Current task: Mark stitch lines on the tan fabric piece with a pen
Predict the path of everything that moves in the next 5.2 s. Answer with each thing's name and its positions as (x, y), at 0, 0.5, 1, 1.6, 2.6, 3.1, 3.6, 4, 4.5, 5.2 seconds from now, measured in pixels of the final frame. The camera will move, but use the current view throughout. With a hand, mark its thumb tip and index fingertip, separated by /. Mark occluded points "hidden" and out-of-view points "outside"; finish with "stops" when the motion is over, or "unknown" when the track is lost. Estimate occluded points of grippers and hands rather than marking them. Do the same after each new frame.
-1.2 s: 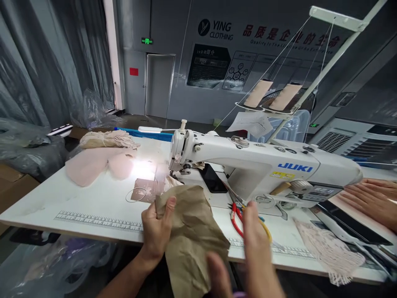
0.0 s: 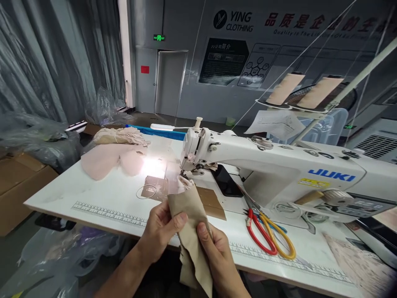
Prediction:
tan fabric bundle: (192, 232) (130, 235) (149, 262) (139, 262) (260, 260) (345, 284) (249, 240) (202, 207) (202, 232) (282, 281)
white elastic loop: (148, 192) (168, 196) (199, 202) (191, 234) outside outside (225, 243) (196, 218) (197, 231) outside
left hand: (188, 212)/(189, 209) (123, 203)/(121, 194) (173, 240)/(168, 213) (173, 258)/(185, 228) (198, 232)/(207, 255) unknown
right hand: (195, 221)/(184, 232) (144, 197)/(141, 197) (201, 188)/(197, 187) (183, 244)/(171, 226) (221, 277)/(193, 281) (269, 266)/(236, 242) (242, 251)/(216, 276) (207, 239)/(190, 259) (264, 234)/(244, 219) outside

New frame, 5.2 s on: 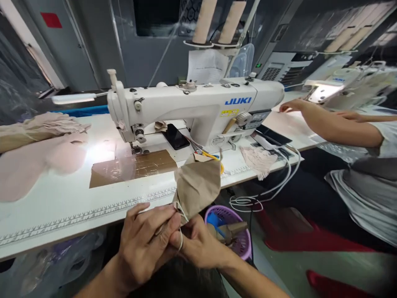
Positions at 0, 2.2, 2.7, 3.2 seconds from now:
tan fabric bundle: (191, 199) (193, 126) stops
white elastic loop: (180, 228) (207, 136) (207, 136) hidden
left hand: (172, 242)/(178, 219) (105, 227)/(124, 191) (102, 227)/(124, 192) (109, 217)/(115, 183)

